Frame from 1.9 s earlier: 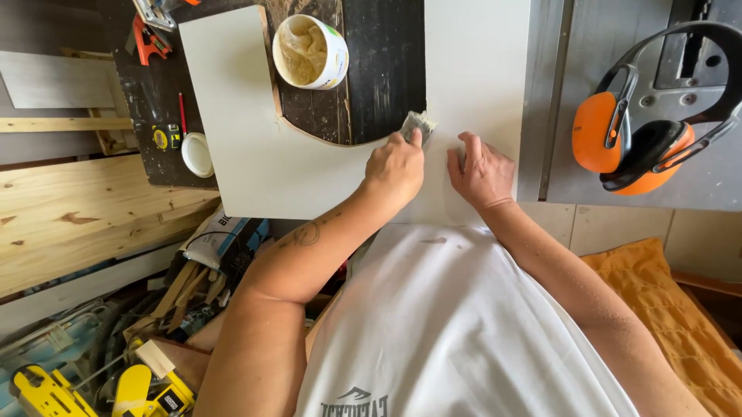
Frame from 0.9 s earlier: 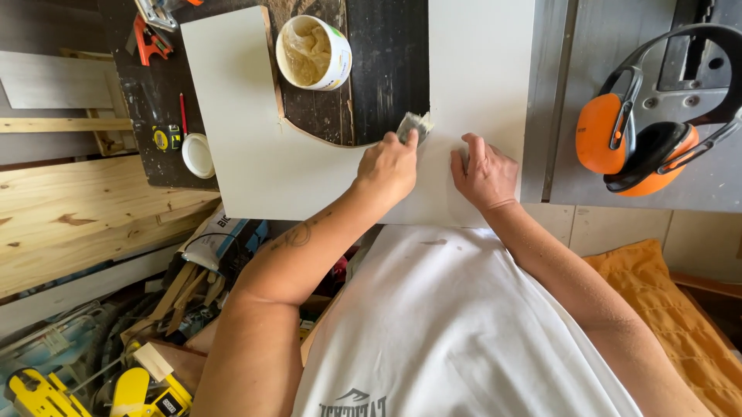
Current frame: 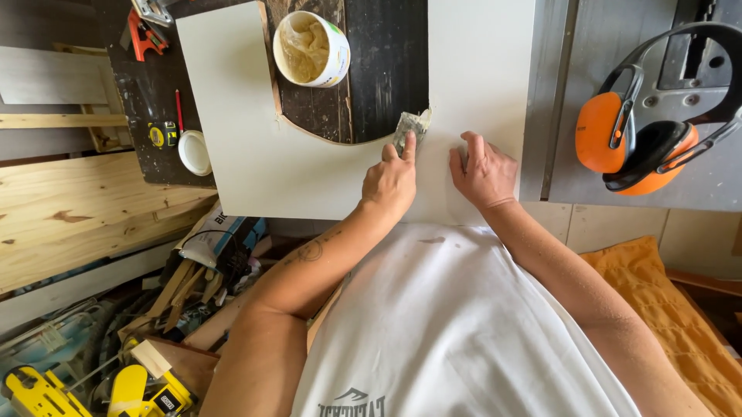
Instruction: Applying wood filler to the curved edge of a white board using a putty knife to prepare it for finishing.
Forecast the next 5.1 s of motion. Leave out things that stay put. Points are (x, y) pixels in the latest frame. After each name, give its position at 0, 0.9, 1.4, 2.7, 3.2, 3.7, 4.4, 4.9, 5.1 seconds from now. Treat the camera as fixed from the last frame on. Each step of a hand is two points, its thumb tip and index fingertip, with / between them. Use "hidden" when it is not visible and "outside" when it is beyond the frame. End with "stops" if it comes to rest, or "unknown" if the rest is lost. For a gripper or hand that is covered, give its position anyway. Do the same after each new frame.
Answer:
putty knife with wooden handle: (405, 137) (406, 128) (398, 131) (413, 135) (411, 131) (413, 136) (399, 124) (413, 117) (418, 119)
left hand: (402, 169)/(407, 137) (403, 147)/(413, 128) (406, 123)/(408, 109) (412, 165)/(415, 136) (410, 161)/(412, 133) (412, 161)/(416, 141) (407, 115)/(412, 118) (407, 140)/(414, 115) (412, 144)/(417, 119)

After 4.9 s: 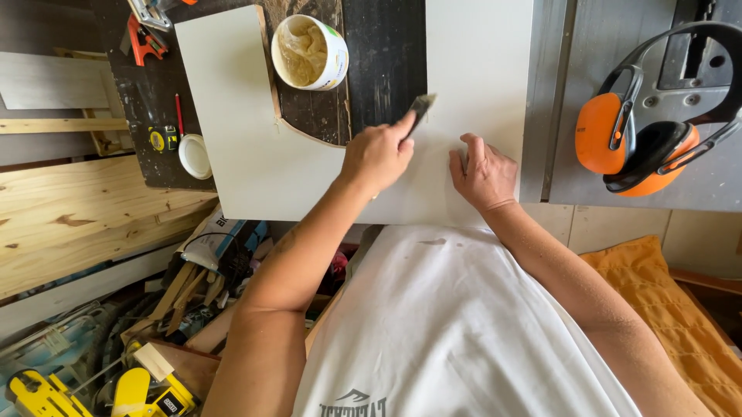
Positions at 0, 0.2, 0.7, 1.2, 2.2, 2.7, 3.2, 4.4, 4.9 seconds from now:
putty knife with wooden handle: (414, 118) (419, 121) (418, 103) (406, 129) (396, 128) (418, 113) (414, 126) (335, 180) (318, 184)
left hand: (408, 142)/(414, 117) (413, 146)/(418, 120) (419, 118)/(416, 113) (397, 155)/(405, 139) (386, 139)/(406, 128) (420, 122)/(413, 130) (414, 135)/(408, 146) (326, 182)/(345, 171) (310, 187)/(329, 179)
right hand: (456, 154)/(464, 139) (456, 153)/(465, 138) (455, 153)/(465, 139) (456, 155)/(464, 139) (457, 151)/(468, 136) (456, 152)/(465, 139) (454, 153)/(463, 139) (455, 153)/(463, 137) (414, 139)/(424, 98)

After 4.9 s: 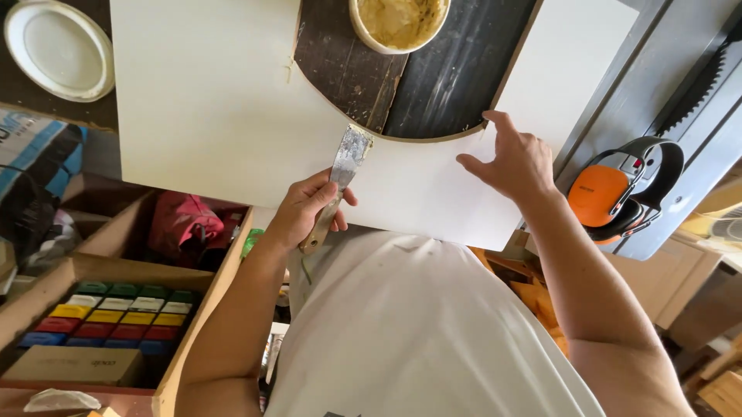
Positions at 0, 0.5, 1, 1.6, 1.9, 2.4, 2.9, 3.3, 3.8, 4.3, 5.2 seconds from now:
putty knife with wooden handle: (341, 180) (331, 177) (321, 184) (326, 191) (327, 191) (328, 192) (327, 191) (331, 192) (335, 194) (333, 192) (382, 183)
left hand: (336, 183)/(351, 174) (327, 179)/(341, 168) (316, 188)/(337, 178) (320, 196)/(334, 178) (320, 198)/(334, 178) (321, 197)/(335, 178) (322, 196)/(336, 178) (327, 195)/(340, 179) (332, 198)/(350, 189) (329, 197)/(348, 188) (381, 180)/(395, 190)
right hand: (466, 158)/(489, 118) (468, 130)/(478, 133) (500, 98)/(496, 104) (495, 125)/(484, 121) (489, 126)/(481, 119) (492, 128)/(489, 124) (491, 132)/(495, 122) (486, 123)/(493, 123) (490, 125)/(484, 102) (491, 128)/(492, 109) (506, 156)/(512, 147)

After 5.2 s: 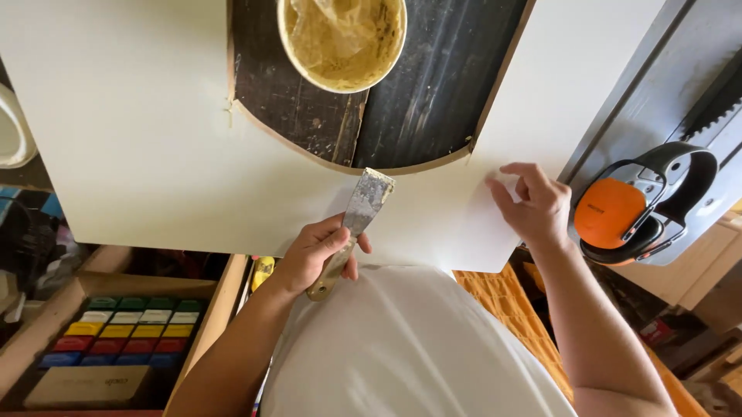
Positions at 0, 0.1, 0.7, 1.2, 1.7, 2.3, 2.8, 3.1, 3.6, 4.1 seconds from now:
putty knife with wooden handle: (352, 228) (356, 224) (343, 237) (325, 238) (254, 223) (265, 215) (273, 220) (262, 232) (311, 102) (272, 32)
white tub of wood filler: (342, 32) (342, 32) (342, 32) (342, 32) (342, 32) (342, 32) (342, 32) (342, 32) (342, 32) (357, 6)
left hand: (349, 228)/(368, 232) (354, 224)/(373, 233) (338, 239)/(355, 248) (320, 243)/(340, 247) (245, 224)/(279, 223) (258, 216)/(291, 229) (264, 221)/(299, 234) (252, 230)/(293, 241) (308, 119)/(289, 137) (338, 84)/(328, 51)
right hand: (497, 179)/(504, 170) (491, 184)/(497, 178) outside/(442, 404) outside (353, 255)/(387, 264) (365, 253)/(392, 270) (375, 244)/(384, 244) (384, 214)/(394, 189) (324, 96)/(412, 8) (315, 77)/(385, 7)

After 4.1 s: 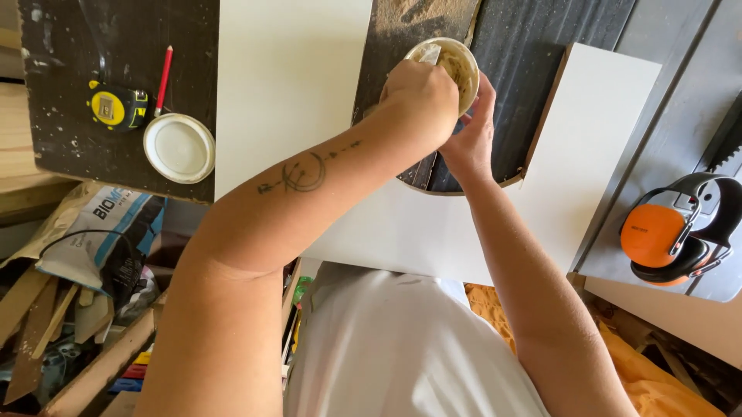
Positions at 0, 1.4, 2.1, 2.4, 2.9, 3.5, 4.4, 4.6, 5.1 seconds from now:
putty knife with wooden handle: (388, 93) (384, 101) (409, 100) (395, 105) (381, 85) (373, 74) (376, 63) (369, 59) (400, 78)
left hand: (431, 124)/(422, 105) (436, 121)/(422, 94) (433, 95)/(423, 111) (427, 107)/(420, 114) (416, 107)/(402, 93) (412, 96)/(395, 100) (422, 94)/(400, 88) (416, 115)/(404, 91) (413, 91)/(397, 84)

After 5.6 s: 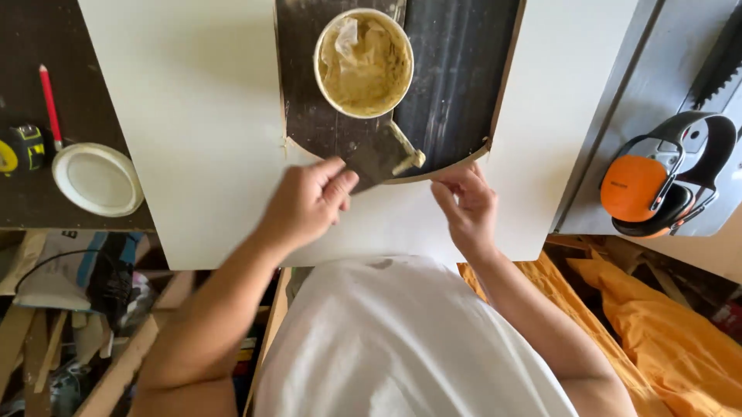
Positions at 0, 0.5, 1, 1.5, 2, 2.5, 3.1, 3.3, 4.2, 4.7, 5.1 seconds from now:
putty knife with wooden handle: (362, 171) (382, 217) (365, 214) (358, 217) (355, 214) (354, 215) (351, 211) (352, 211) (333, 184) (319, 196) (306, 193)
white board with curved cutout: (378, 221) (378, 221) (378, 221) (378, 221) (378, 221) (378, 221) (378, 221) (378, 221) (378, 221) (452, 229) (405, 223)
left hand: (353, 176)/(344, 203) (373, 220)/(365, 235) (358, 218)/(363, 235) (354, 219)/(357, 238) (353, 219)/(356, 237) (352, 219)/(355, 237) (349, 217)/(352, 235) (348, 216)/(352, 234) (335, 193)/(326, 196) (434, 203)/(426, 174) (316, 192)/(292, 187)
right hand: (435, 183)/(436, 176) (440, 211)/(439, 207) (503, 142)/(491, 144) (488, 147)/(477, 143) (489, 154)/(488, 141) (490, 157)/(488, 141) (486, 161)/(491, 146) (482, 164)/(489, 151) (528, 136)/(563, 116) (582, 2)/outside outside

